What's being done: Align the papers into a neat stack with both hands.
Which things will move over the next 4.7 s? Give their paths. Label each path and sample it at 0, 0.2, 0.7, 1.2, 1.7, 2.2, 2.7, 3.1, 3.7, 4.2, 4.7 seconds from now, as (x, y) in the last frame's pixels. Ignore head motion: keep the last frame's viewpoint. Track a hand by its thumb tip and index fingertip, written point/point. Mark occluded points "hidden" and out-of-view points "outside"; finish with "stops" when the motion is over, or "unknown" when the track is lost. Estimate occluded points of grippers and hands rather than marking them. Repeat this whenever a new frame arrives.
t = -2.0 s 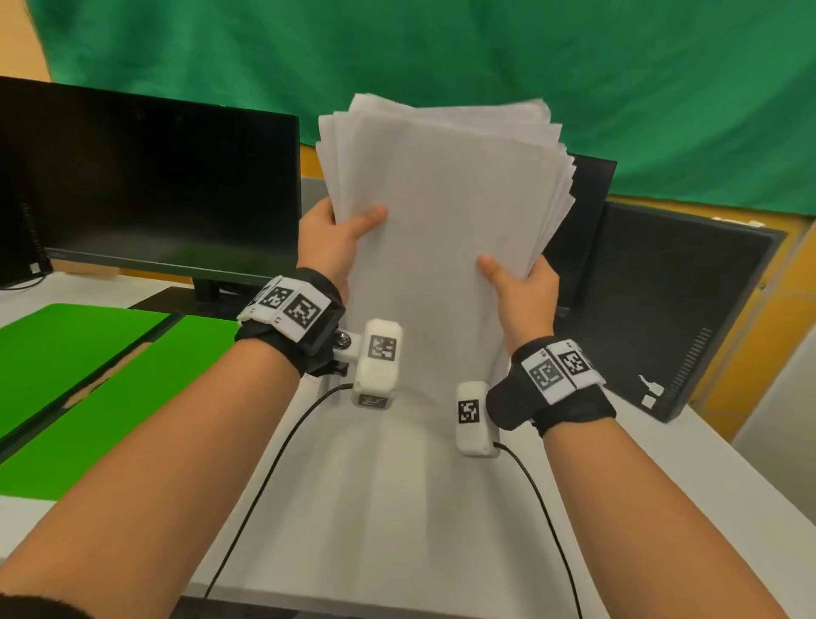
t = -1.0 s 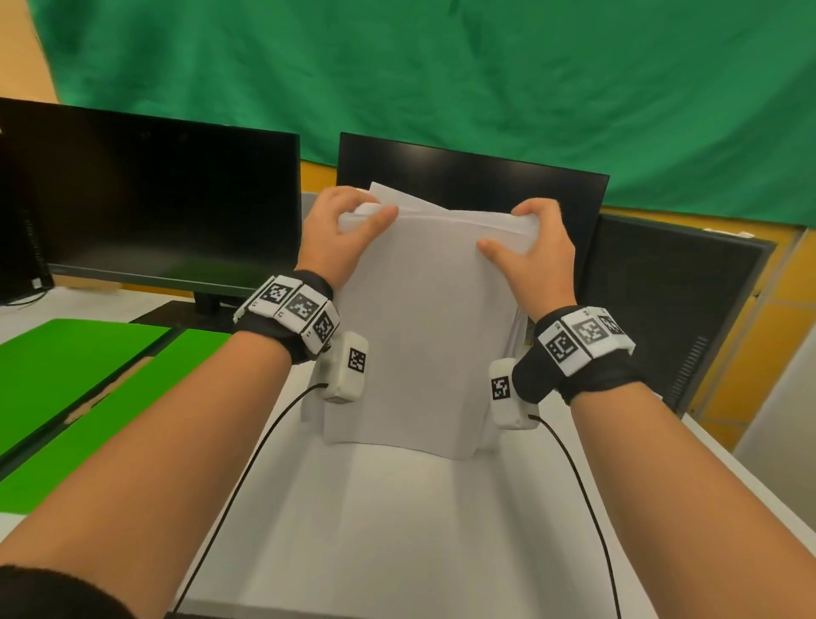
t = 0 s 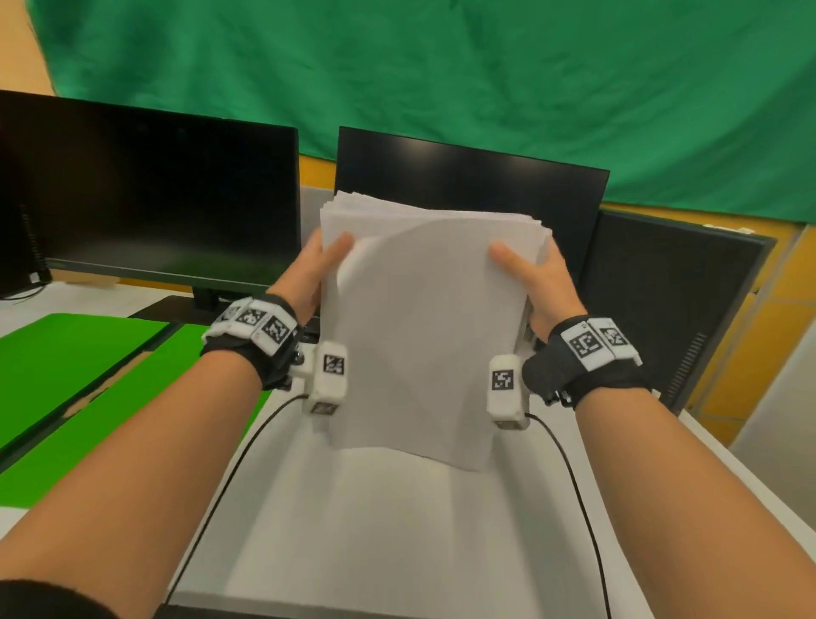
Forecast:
stack of white papers: (423, 329) (427, 328) (425, 348) (423, 330) (423, 333) (419, 333) (418, 335) (421, 333) (426, 338) (423, 337) (434, 332)
left hand: (364, 220)/(365, 227) (365, 293)/(379, 277) (394, 359)/(373, 331) (378, 363)/(363, 341) (380, 334)/(360, 311) (371, 240)/(342, 215) (381, 264)/(363, 236) (387, 265)/(368, 235) (391, 241)/(349, 180) (384, 217)/(362, 197) (407, 330)/(384, 307)
right hand: (486, 241)/(507, 225) (486, 273)/(495, 265) (466, 368)/(477, 354) (451, 379)/(465, 367) (459, 354)/(477, 332) (494, 273)/(510, 249) (525, 236)/(532, 222) (536, 262)/(526, 258) (559, 232)/(542, 198) (526, 225)/(514, 226) (486, 319)/(490, 317)

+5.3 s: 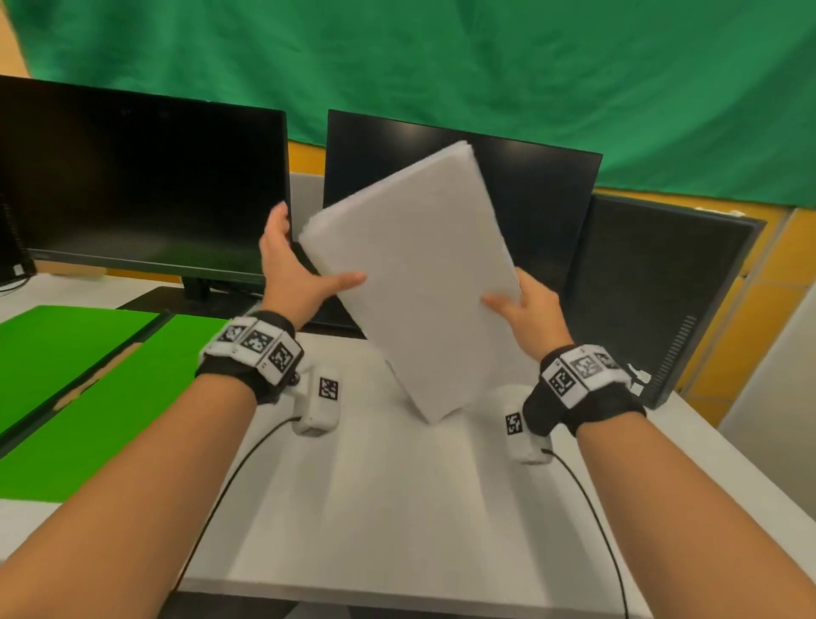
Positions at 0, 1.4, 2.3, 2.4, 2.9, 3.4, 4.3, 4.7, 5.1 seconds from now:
stack of white papers: (427, 281) (430, 362) (446, 284) (441, 300) (436, 332) (436, 332) (434, 329) (449, 301) (430, 311)
left hand: (361, 275)/(289, 213) (348, 370)/(345, 350) (396, 278)/(386, 258) (398, 295)/(384, 272) (396, 262)/(380, 246) (405, 227)/(369, 200) (382, 243)/(349, 216) (379, 250)/(318, 167) (336, 292)/(332, 269)
right hand: (485, 291)/(488, 276) (505, 373)/(512, 360) (509, 255)/(514, 239) (503, 270)/(509, 254) (498, 268)/(504, 257) (507, 240)/(512, 231) (508, 265)/(534, 244) (492, 271)/(490, 254) (524, 297)/(592, 258)

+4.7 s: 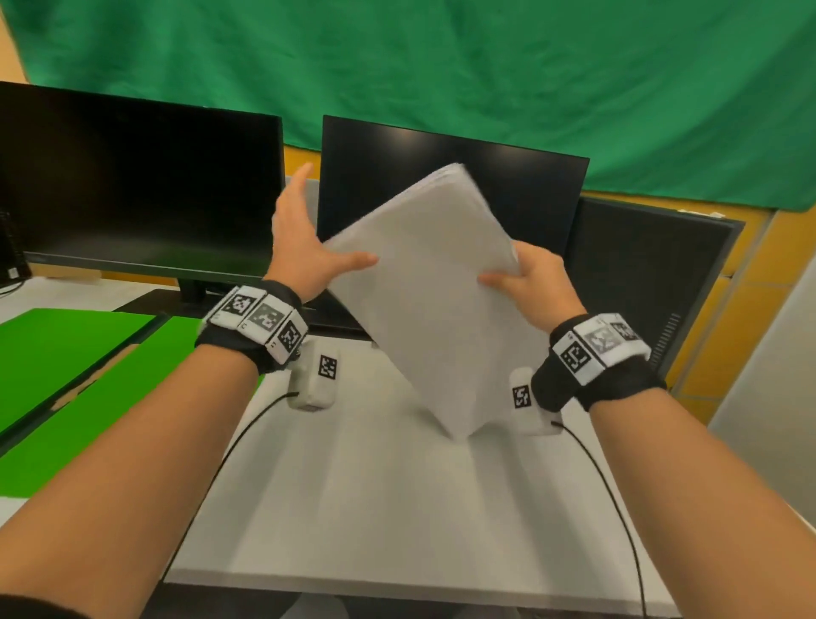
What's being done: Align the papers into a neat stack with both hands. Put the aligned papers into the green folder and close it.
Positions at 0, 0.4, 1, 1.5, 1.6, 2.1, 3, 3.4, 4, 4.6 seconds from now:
stack of white papers: (441, 300) (423, 309) (430, 361) (421, 302) (414, 296) (419, 328) (397, 317) (369, 320) (411, 307) (361, 411)
green folder: (89, 382) (89, 382) (89, 382) (89, 382) (89, 382) (89, 382) (89, 382) (89, 382) (198, 441) (284, 437)
left hand: (373, 251)/(314, 171) (331, 292)/(328, 269) (341, 361)/(333, 336) (386, 280)/(379, 267) (372, 287)/(365, 269) (386, 306)/(372, 281) (347, 300)/(339, 290) (255, 343)/(236, 351) (323, 494)/(336, 468) (137, 451)/(68, 442)
right hand: (482, 270)/(480, 254) (513, 295)/(579, 258) (513, 357)/(520, 345) (484, 210)/(529, 151) (498, 230)/(570, 197) (477, 289)/(482, 278) (434, 379)/(435, 367) (417, 368)/(419, 356) (436, 353)/(444, 336) (406, 442)/(411, 427)

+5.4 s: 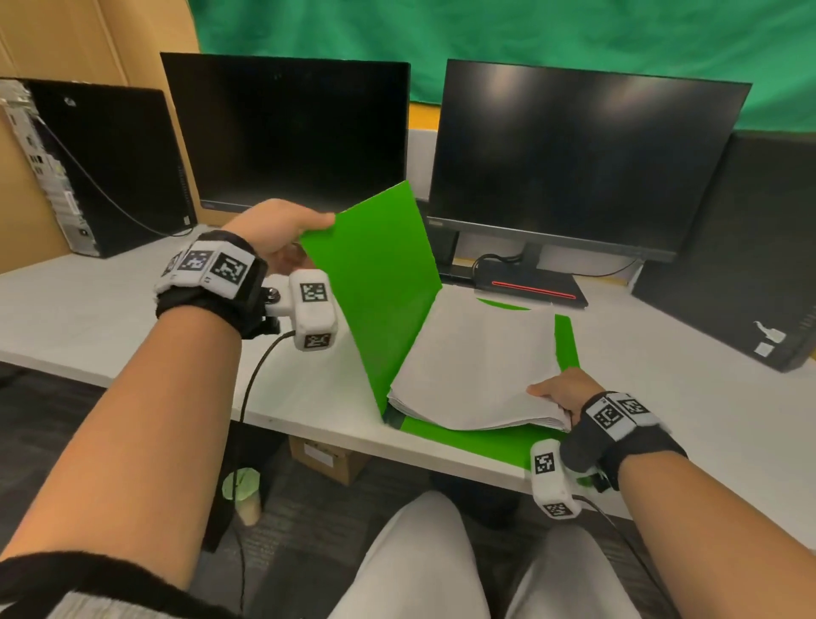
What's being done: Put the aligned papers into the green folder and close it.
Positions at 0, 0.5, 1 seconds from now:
stack of white papers: (482, 362) (506, 380) hidden
green folder: (414, 345) (483, 337) (472, 368)
left hand: (336, 228)/(337, 243) (434, 349)/(427, 337) (411, 391)/(410, 352)
right hand: (527, 394)/(540, 400) (540, 392)/(552, 391) (557, 366)/(555, 376)

